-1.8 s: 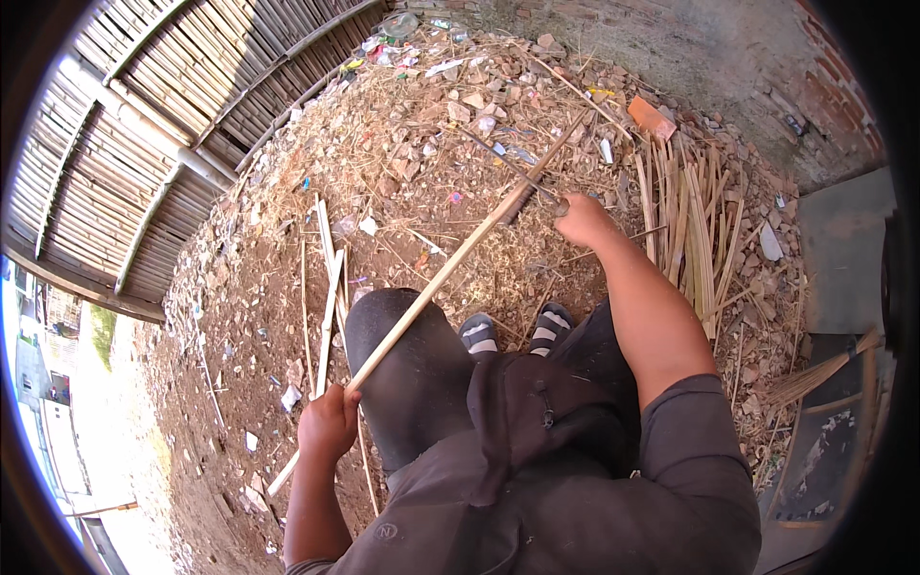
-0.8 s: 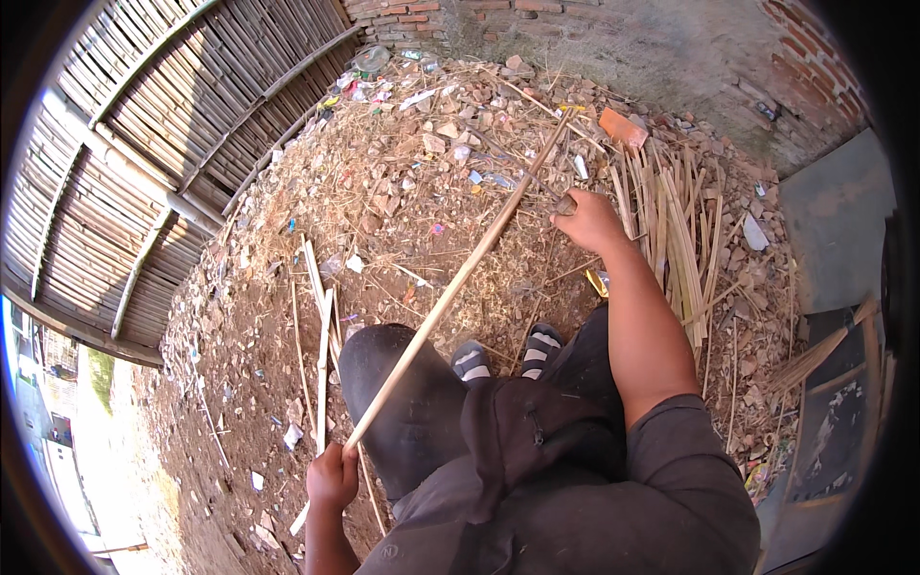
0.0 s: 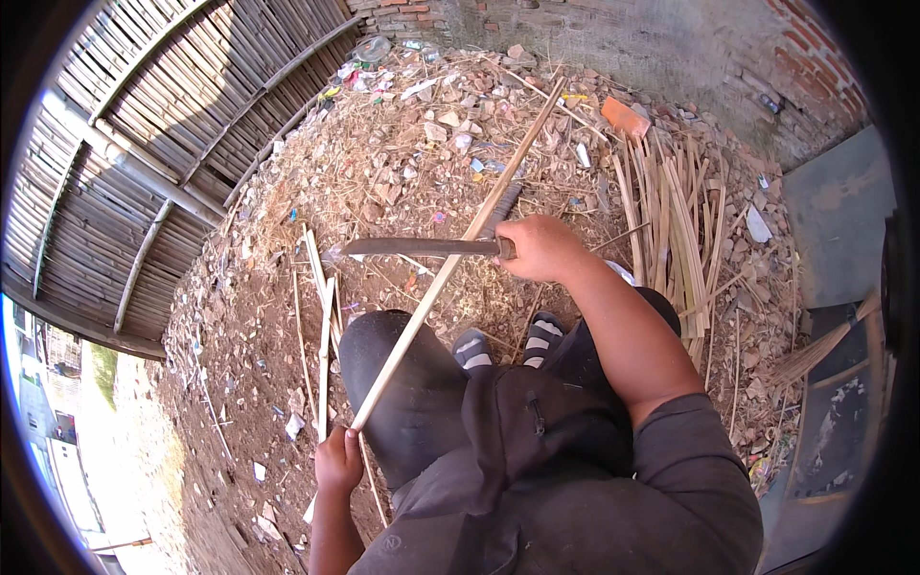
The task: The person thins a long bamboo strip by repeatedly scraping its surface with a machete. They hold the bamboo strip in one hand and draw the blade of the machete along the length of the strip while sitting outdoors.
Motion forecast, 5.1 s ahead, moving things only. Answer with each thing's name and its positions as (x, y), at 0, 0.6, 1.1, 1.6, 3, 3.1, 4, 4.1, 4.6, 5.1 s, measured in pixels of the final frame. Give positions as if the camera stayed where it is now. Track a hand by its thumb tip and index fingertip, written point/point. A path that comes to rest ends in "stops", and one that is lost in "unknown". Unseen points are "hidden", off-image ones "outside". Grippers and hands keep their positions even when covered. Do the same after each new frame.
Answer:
machete: (438, 247) (519, 175) (446, 225) (416, 282) (462, 207) (437, 234) (413, 259) (465, 203) (431, 246) (423, 254)
left hand: (352, 430)/(350, 445) (342, 421)/(339, 436) (355, 421)/(345, 416) (358, 420)/(344, 426) (363, 403)/(352, 417) (359, 405)/(352, 421) (364, 410)/(355, 423) (364, 405)/(354, 419) (361, 409)/(348, 422) (371, 408)/(357, 419)
right hand: (511, 253)/(515, 242) (542, 219)/(546, 210) (506, 259)/(505, 239) (488, 288)/(482, 267) (515, 246)/(511, 230) (502, 261)/(499, 250) (491, 276)/(485, 262) (504, 244)/(503, 232) (493, 267)/(490, 260) (491, 281)/(488, 270)

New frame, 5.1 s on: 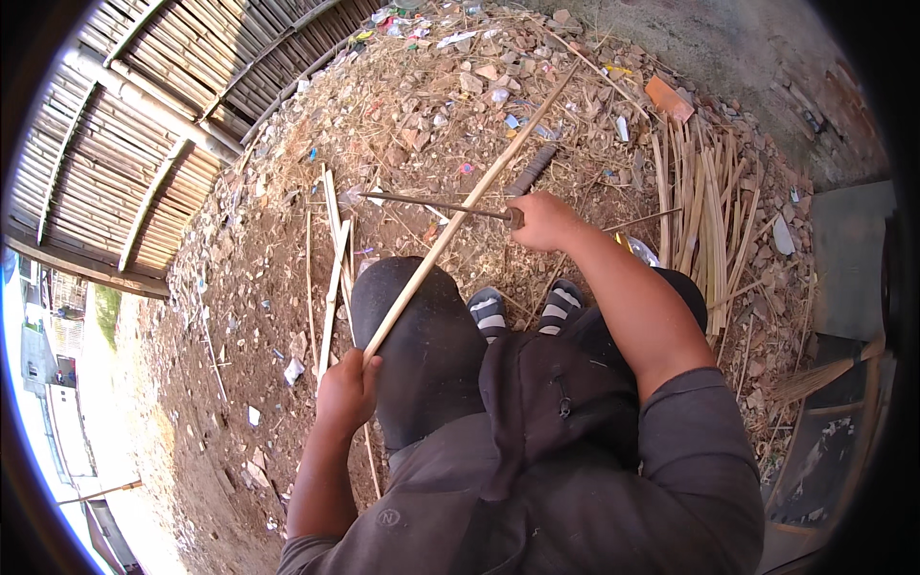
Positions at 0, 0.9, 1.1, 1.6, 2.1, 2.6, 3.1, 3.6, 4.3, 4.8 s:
long bamboo strip: (443, 241) (443, 242) (447, 244) (448, 240) (448, 239) (455, 250) (462, 232) (460, 253) (446, 255) (443, 251)
machete: (448, 206) (453, 202) (473, 181) (444, 198) (465, 193) (544, 146) (521, 119) (526, 120) (437, 226) (483, 163)
left hand: (377, 363)/(361, 373) (377, 360)/(360, 368) (381, 360)/(367, 366) (373, 364)/(357, 373) (374, 368)/(358, 378) (370, 360)/(355, 369) (380, 363)/(361, 368) (351, 404)/(334, 410) (372, 384)/(362, 398) (369, 378)/(360, 392)
right hand: (518, 242)/(515, 230) (521, 229)/(521, 218) (527, 221)/(526, 209) (513, 232)/(512, 217) (531, 228)/(527, 215) (559, 191)/(567, 186) (513, 195)/(510, 189) (523, 189)/(515, 177) (509, 244)/(514, 224) (532, 214)/(536, 202)

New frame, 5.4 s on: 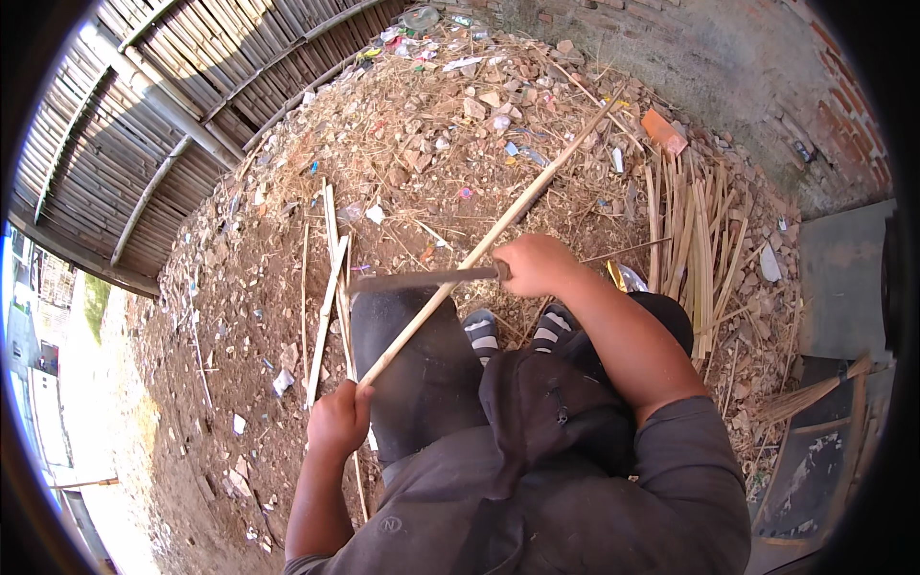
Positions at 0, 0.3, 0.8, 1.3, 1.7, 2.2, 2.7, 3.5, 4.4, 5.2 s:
long bamboo strip: (456, 277) (451, 281) (450, 269) (450, 264) (440, 264) (450, 265) (441, 258) (451, 272) (452, 264) (449, 265)
machete: (438, 277) (440, 270) (449, 258) (450, 252) (439, 258) (444, 261) (475, 209) (463, 236) (475, 218) (451, 244)
right hand: (511, 277)/(510, 266) (513, 275)/(511, 265) (520, 282)/(517, 275) (517, 269)/(516, 263) (509, 270)/(507, 262) (519, 271)/(515, 263) (527, 254)/(526, 243) (527, 267)/(530, 260) (535, 252)/(535, 243) (521, 263)/(521, 258)

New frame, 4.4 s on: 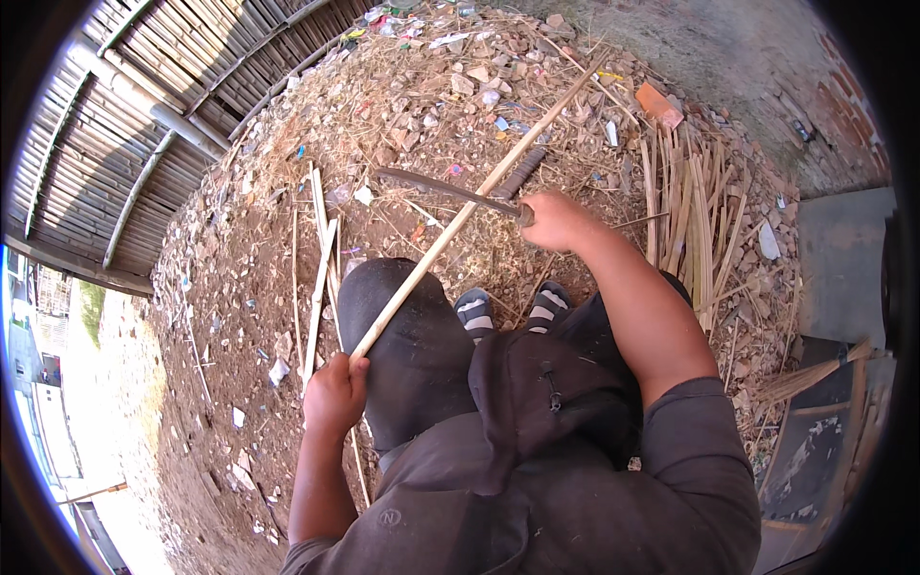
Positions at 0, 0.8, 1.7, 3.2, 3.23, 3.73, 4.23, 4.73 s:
machete: (463, 194) (439, 223) (447, 211) (420, 234) (413, 253) (443, 208) (453, 223) (463, 199)
right hand: (527, 228)/(527, 219) (513, 241)/(512, 235) (525, 225)/(526, 220) (496, 255)/(497, 243) (496, 254)/(496, 242) (519, 237)/(514, 228) (521, 251)/(523, 237) (525, 228)/(526, 222)

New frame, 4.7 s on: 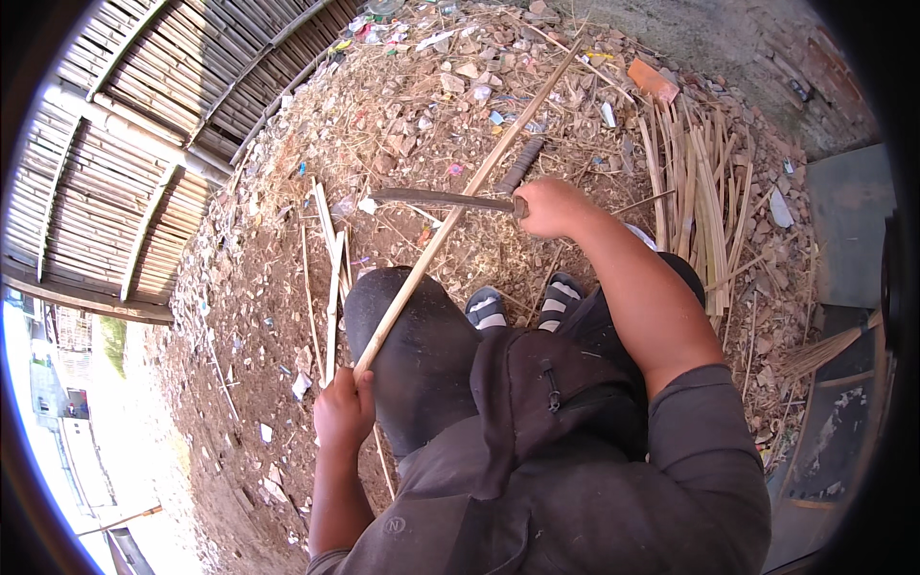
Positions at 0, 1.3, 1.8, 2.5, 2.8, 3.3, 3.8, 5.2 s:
machete: (457, 200) (462, 183) (469, 186) (459, 189) (447, 199) (426, 256) (453, 193) (497, 147)
left hand: (367, 374)/(352, 388) (368, 367)/(354, 379) (362, 362)/(354, 376) (346, 374)/(338, 391) (339, 386)/(333, 403) (343, 388)/(340, 405) (346, 392)/(342, 408) (352, 395)/(346, 409)
right hand: (523, 222)/(523, 216) (526, 215)/(526, 205) (530, 218)/(530, 208) (530, 217)/(530, 211) (520, 223)/(521, 214) (512, 238)/(507, 227) (522, 224)/(522, 217) (550, 197)/(545, 188)

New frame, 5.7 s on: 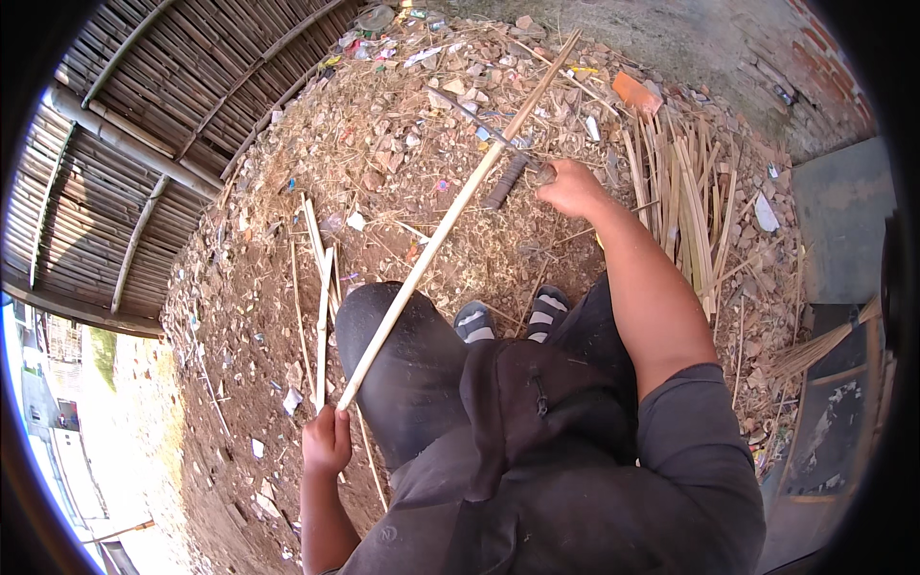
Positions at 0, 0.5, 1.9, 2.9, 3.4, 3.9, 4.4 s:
long bamboo strip: (423, 264) (422, 270) (416, 259) (409, 270) (416, 266) (408, 270) (409, 281)
machete: (496, 135) (503, 145) (435, 217) (419, 207) (457, 177) (429, 207) (433, 219)
left hand: (342, 410)/(338, 425) (337, 409)/(332, 424) (347, 409)/(346, 427) (347, 402)/(342, 417) (340, 402)/(334, 419) (333, 414)/(329, 426) (318, 432)/(313, 446)
right hand: (537, 198)/(534, 187) (531, 201)/(532, 194) (494, 248)/(498, 231) (488, 247)/(486, 234) (511, 211)/(511, 203) (505, 227)/(503, 216) (506, 229)/(505, 220)

